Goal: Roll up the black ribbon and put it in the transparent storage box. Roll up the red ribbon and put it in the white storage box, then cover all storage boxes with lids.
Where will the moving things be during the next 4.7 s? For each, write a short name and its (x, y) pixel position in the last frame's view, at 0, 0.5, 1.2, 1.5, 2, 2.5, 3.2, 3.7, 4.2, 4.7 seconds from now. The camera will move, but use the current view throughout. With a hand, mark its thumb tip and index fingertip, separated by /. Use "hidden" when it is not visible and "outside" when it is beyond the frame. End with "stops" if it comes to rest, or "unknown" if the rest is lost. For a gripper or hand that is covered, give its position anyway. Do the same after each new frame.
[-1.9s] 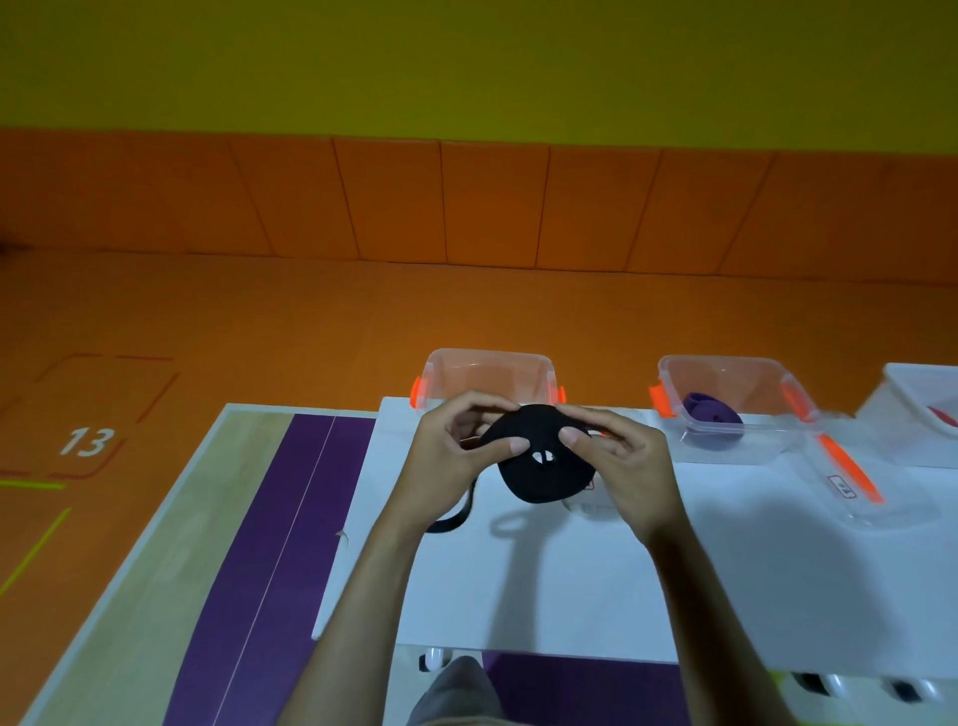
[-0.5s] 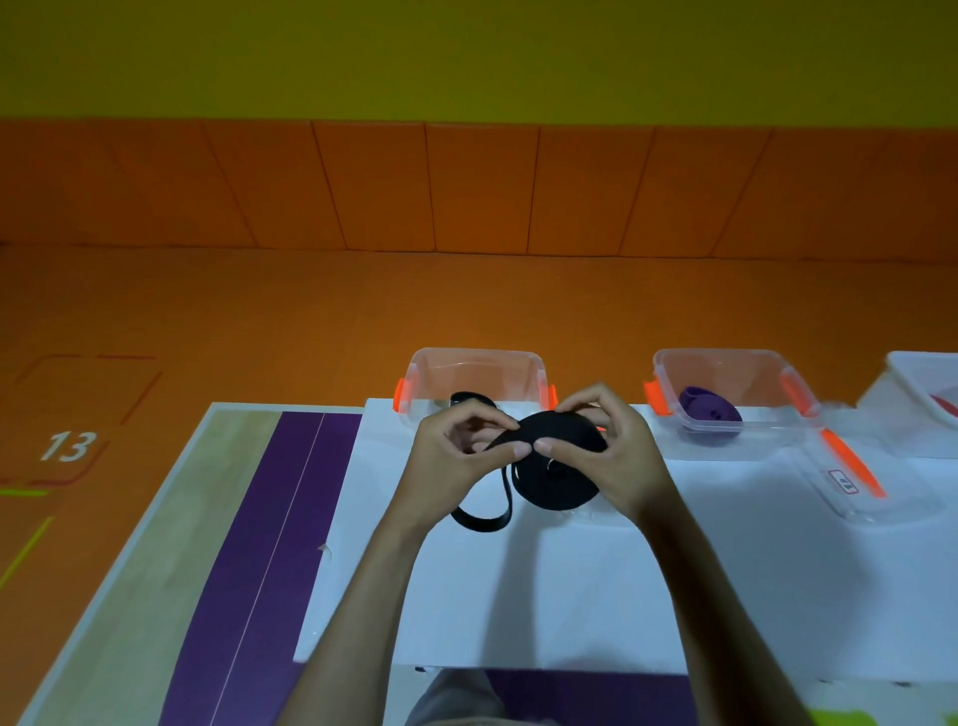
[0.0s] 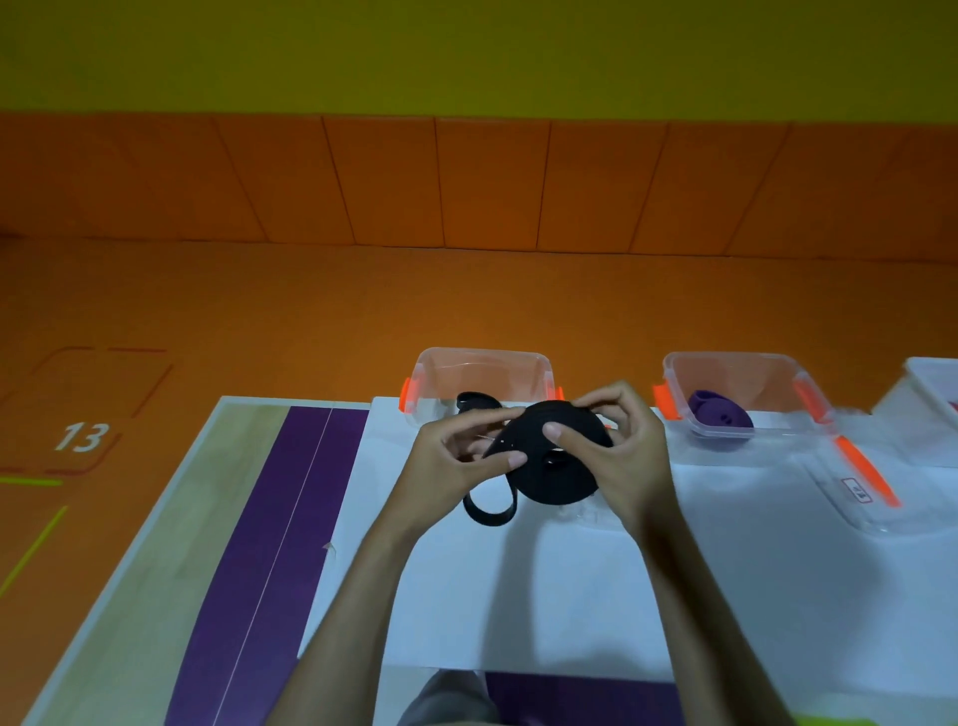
black ribbon roll: (554, 454) (557, 473) (551, 487) (535, 478) (498, 417) (492, 402) (485, 422) (481, 419) stops
clear lid with orange handle: (594, 512) (594, 512) (594, 512) (594, 512) (594, 512) (594, 512) (594, 512) (594, 512) (594, 512) (627, 412)
left hand: (525, 452)/(522, 408) (526, 477)/(523, 426) (485, 451)/(486, 441) (481, 451)/(483, 442) (467, 397)/(458, 390) (469, 384)/(465, 373) (470, 396)/(462, 387) (467, 394)/(458, 383) (489, 436)/(474, 413) (492, 459)/(478, 413)
right hand: (544, 428)/(572, 407) (556, 460)/(568, 425) (549, 451)/(572, 446) (539, 440)/(563, 443) (504, 377)/(523, 381) (507, 384)/(510, 380) (506, 410)/(507, 413) (514, 366)/(510, 361) (598, 459)/(614, 447) (617, 470)/(626, 454)

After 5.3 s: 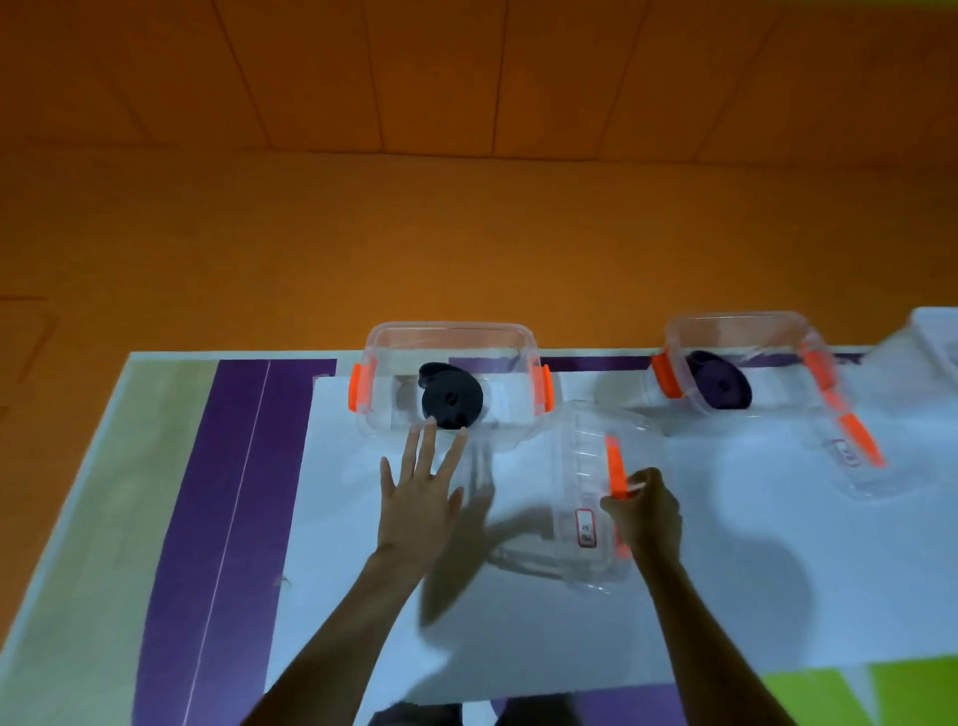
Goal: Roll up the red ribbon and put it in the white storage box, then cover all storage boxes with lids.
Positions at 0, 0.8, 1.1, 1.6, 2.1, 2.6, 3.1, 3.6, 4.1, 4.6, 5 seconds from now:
clear lid with orange handle: (606, 494) (499, 406) (476, 400) (462, 395) (452, 373) (450, 379) stops
clear lid with orange handle: (864, 443) (864, 443) (864, 443) (864, 443) (864, 443) (864, 443) (864, 443) (864, 443) (864, 443) (911, 420) (877, 430)
left hand: (461, 482)/(456, 428) (441, 427)/(438, 404) (402, 379)/(420, 369) (367, 345)/(359, 326) (368, 361)/(354, 349) (379, 357)/(363, 358) (377, 371)/(365, 366) (504, 401)/(494, 365) (716, 422)/(699, 379) (781, 400)/(706, 363) (762, 403)/(683, 369)
right hand: (604, 505)/(627, 488) (499, 416)/(516, 398) (502, 416)/(482, 382) (475, 398)/(462, 377) (447, 379)/(441, 359) (516, 368)/(536, 376) (533, 362)/(536, 358) (615, 418)/(620, 393) (800, 428)/(797, 407) (885, 444)/(884, 417) (862, 441)/(873, 435)

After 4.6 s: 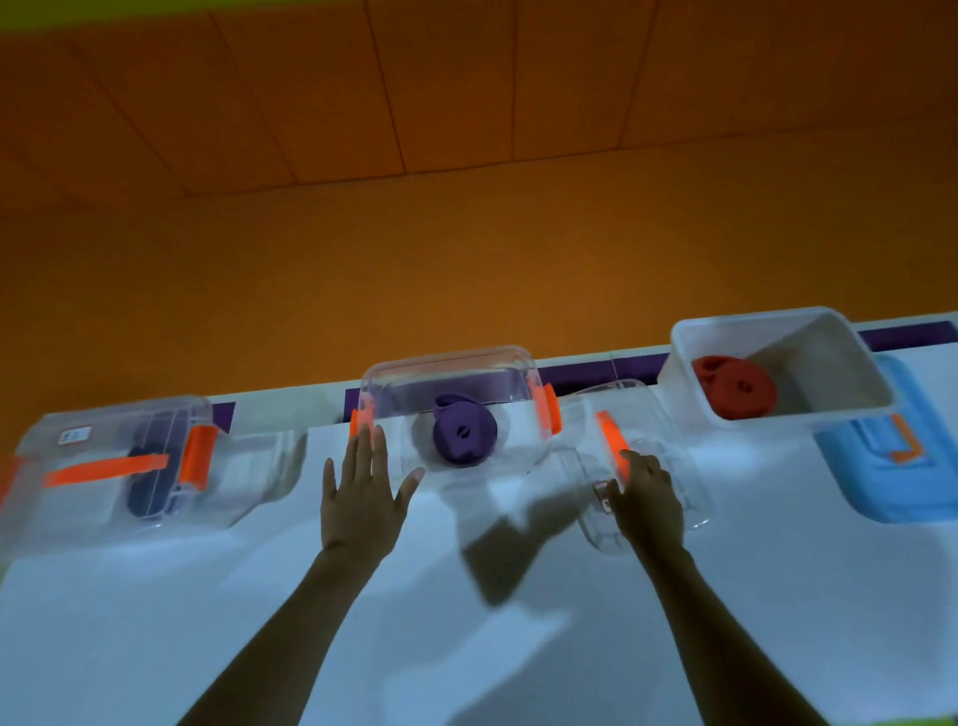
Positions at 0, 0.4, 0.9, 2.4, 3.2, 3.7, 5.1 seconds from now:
clear lid with orange handle: (629, 464) (624, 471) (635, 519) (466, 428) (454, 414) (449, 416) (457, 414)
left hand: (415, 469)/(373, 425) (418, 468)/(358, 430) (413, 473)/(356, 431) (374, 411)/(361, 388) (373, 418)/(366, 421) (365, 417)/(355, 407) (770, 462)/(766, 406)
right hand: (611, 491)/(623, 457) (619, 482)/(634, 473) (622, 534)/(656, 515) (490, 424)/(469, 416) (516, 400)/(562, 392) (532, 401)/(542, 382) (911, 482)/(912, 456)

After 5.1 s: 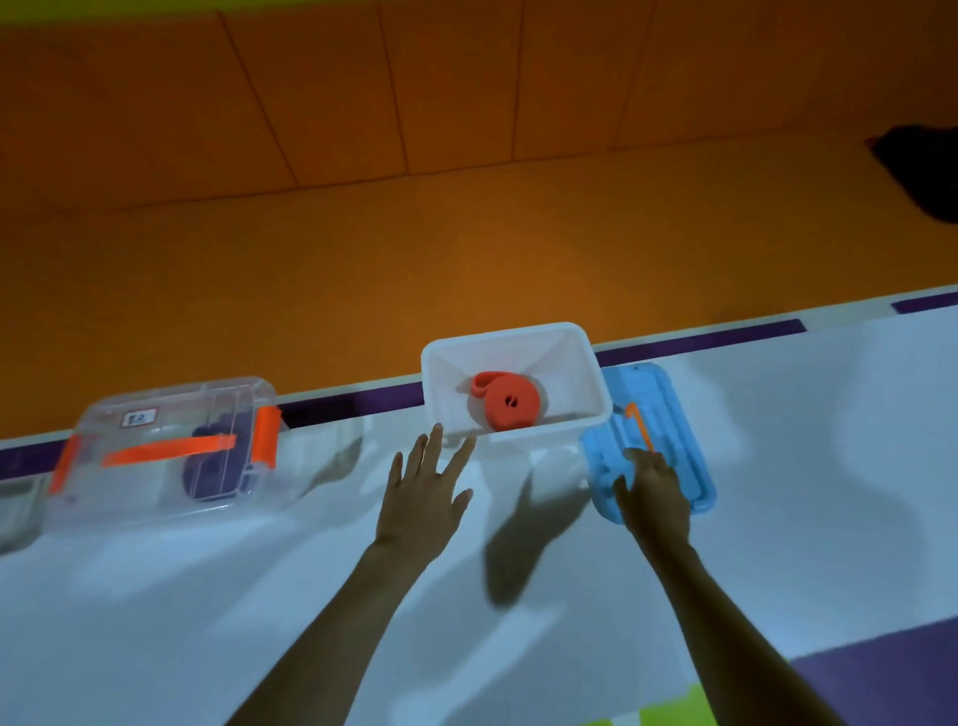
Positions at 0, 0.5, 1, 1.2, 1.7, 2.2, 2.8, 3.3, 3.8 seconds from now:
blue lid with orange handle: (645, 442) (653, 442) (636, 356) (563, 365) (528, 412) (509, 403) (499, 363) (510, 385) (514, 392)
left hand: (470, 478)/(468, 424) (472, 489)/(475, 436) (465, 461)/(452, 411) (459, 417)/(428, 386) (488, 421)/(477, 383) (447, 376)/(414, 350) (428, 381)/(392, 366) (433, 386)/(414, 372) (434, 391)/(416, 373)
right hand: (622, 485)/(631, 460) (677, 448)/(671, 452) (671, 356)/(668, 362) (601, 356)/(595, 357) (532, 411)/(519, 389) (537, 387)/(520, 386) (494, 361)/(478, 355) (571, 352)/(578, 329) (596, 371)/(597, 352)

